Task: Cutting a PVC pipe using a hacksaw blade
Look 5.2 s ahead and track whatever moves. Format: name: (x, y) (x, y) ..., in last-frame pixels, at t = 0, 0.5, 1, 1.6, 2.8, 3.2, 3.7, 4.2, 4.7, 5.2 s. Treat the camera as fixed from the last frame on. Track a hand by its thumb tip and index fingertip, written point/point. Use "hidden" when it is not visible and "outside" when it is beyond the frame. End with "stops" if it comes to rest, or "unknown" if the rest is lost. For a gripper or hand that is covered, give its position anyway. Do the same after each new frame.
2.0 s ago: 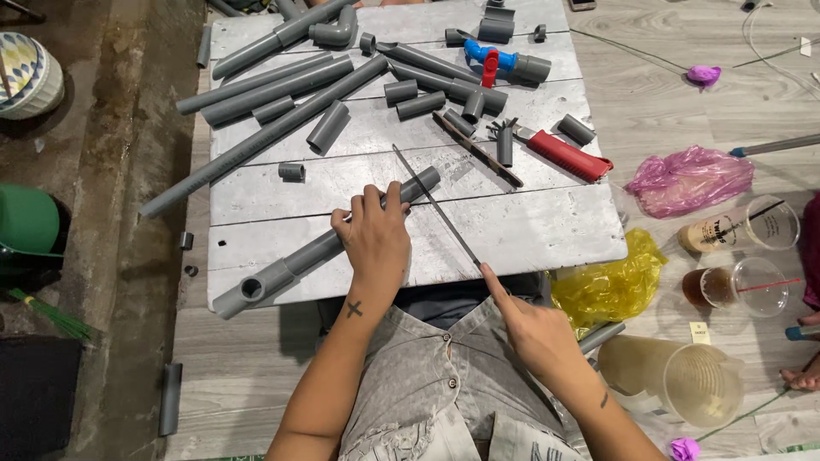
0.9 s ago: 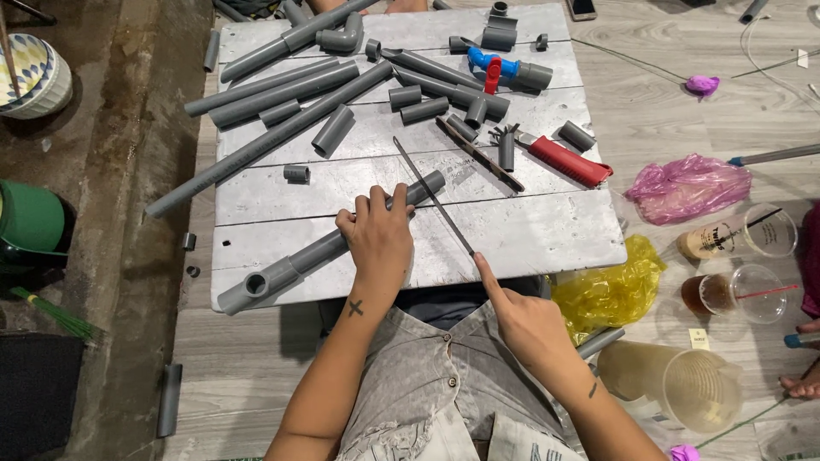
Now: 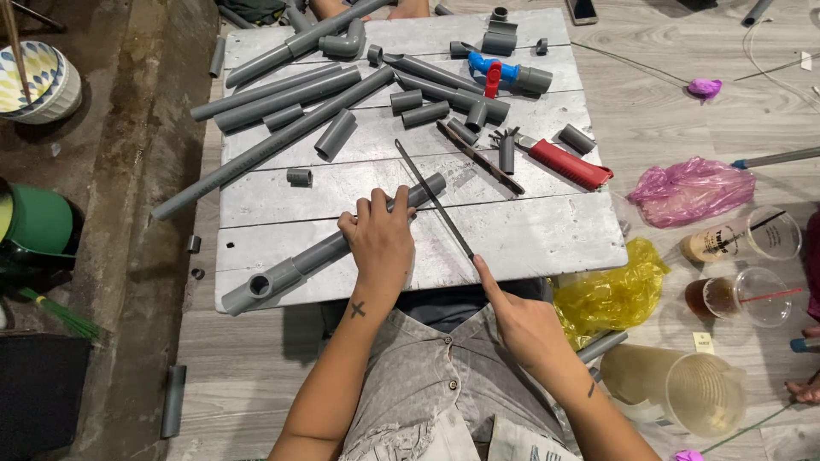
hacksaw blade: (438, 205) (443, 206) (441, 187) (422, 182) (425, 188) (412, 170) (433, 200) (431, 203) (429, 194) (429, 192)
right hand: (503, 310)/(477, 260) (517, 300)/(489, 253) (501, 276)/(483, 237) (484, 277)/(463, 240) (495, 291)/(464, 242) (473, 266)/(449, 220) (506, 297)/(475, 249) (507, 305)/(473, 253) (499, 298)/(467, 245) (499, 295)/(470, 243)

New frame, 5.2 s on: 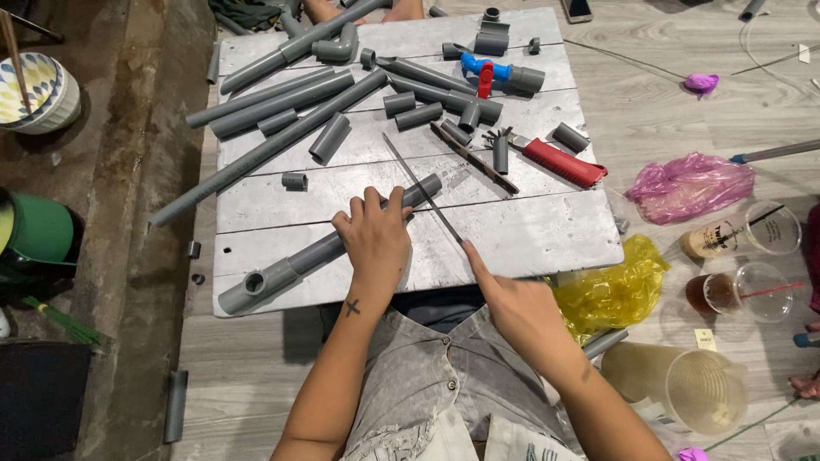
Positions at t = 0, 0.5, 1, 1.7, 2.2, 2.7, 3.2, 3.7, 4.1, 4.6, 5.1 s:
hacksaw blade: (425, 193) (429, 198) (429, 199) (416, 179) (413, 175) (414, 177) (414, 175) (416, 177) (437, 203) (439, 206) (440, 209)
right hand: (498, 295)/(467, 243) (497, 293)/(471, 250) (498, 291)/(474, 253) (482, 273)/(460, 231) (480, 269)/(455, 228) (478, 269)/(458, 226) (481, 266)/(460, 225) (484, 266)/(462, 221) (517, 293)/(488, 251) (519, 297)/(487, 254) (521, 306)/(492, 262)

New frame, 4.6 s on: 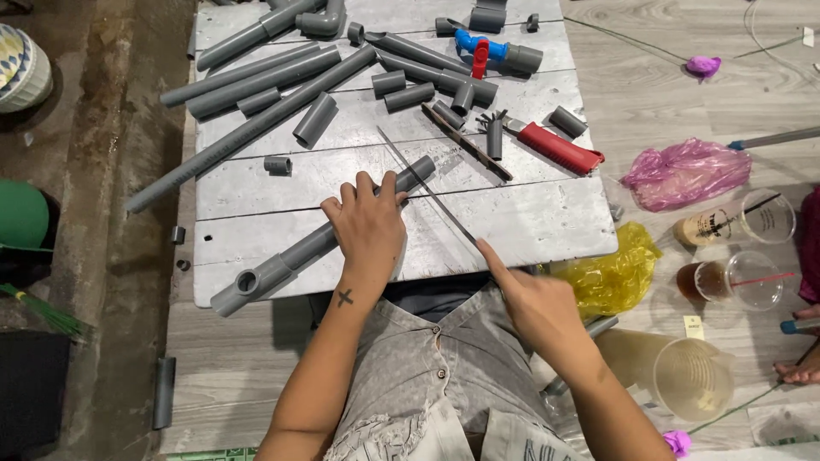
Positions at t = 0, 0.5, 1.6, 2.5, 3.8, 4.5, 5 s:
hacksaw blade: (430, 193) (432, 197) (429, 197) (433, 207) (442, 212) (436, 203) (401, 156)
right hand: (511, 288)/(480, 244) (513, 297)/(484, 252) (504, 299)/(476, 251) (509, 326)/(480, 268) (526, 327)/(494, 269) (518, 323)/(485, 260) (462, 259)/(443, 204)

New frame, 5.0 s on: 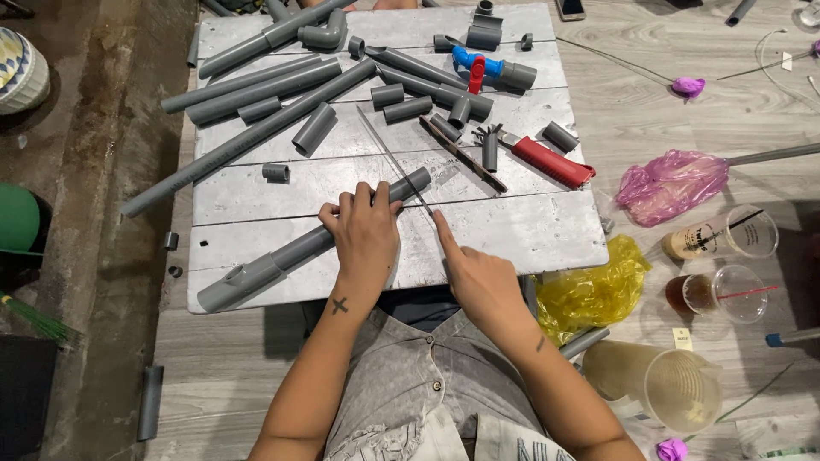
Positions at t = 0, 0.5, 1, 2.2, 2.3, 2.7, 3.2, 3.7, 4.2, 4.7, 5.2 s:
hacksaw blade: (398, 166) (425, 206) (432, 215) (418, 192) (403, 171) (425, 202) (432, 212) (431, 217) (431, 222) (441, 232) (431, 226)
right hand: (457, 268)/(438, 213) (496, 315)/(468, 260) (513, 335)/(477, 273) (488, 294)/(459, 240) (470, 279)/(443, 221) (502, 311)/(467, 254) (514, 322)/(475, 262) (508, 338)/(472, 272) (514, 344)/(471, 280) (525, 353)/(485, 287) (506, 349)/(475, 284)

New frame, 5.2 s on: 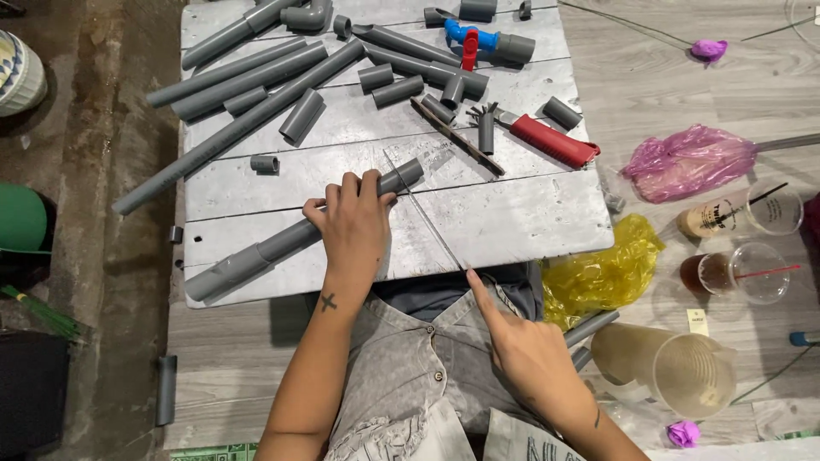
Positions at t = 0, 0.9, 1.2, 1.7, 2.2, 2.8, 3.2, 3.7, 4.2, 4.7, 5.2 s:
hacksaw blade: (425, 215) (404, 174) (416, 201) (420, 205) (423, 210) (417, 205) (424, 214) (422, 205) (424, 205) (419, 208) (413, 194)
right hand: (506, 340)/(473, 274) (470, 297)/(443, 234) (484, 324)/(454, 261) (487, 331)/(459, 268) (501, 339)/(466, 277) (488, 327)/(455, 269) (501, 339)/(468, 285) (488, 332)/(460, 276) (490, 325)/(466, 263) (504, 331)/(465, 262) (493, 320)/(456, 251)

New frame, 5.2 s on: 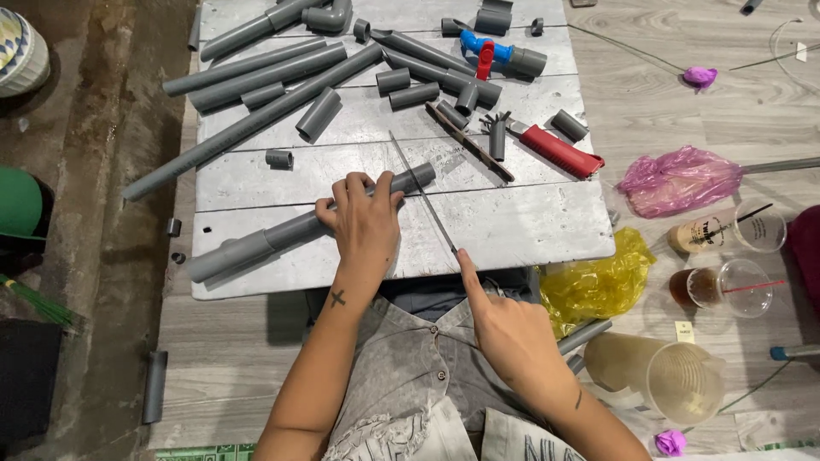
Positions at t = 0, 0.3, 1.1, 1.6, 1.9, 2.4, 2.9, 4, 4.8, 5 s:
hacksaw blade: (424, 196) (423, 194) (419, 189) (413, 178) (417, 185) (416, 185) (419, 189) (393, 139) (404, 161) (408, 169)
right hand: (498, 322)/(464, 253) (497, 318)/(462, 249) (486, 311)/(457, 244) (474, 296)/(451, 230) (485, 309)/(457, 247) (485, 309)/(456, 246) (488, 315)/(460, 249) (447, 251)/(428, 193) (449, 278)/(437, 216) (464, 293)/(444, 229)

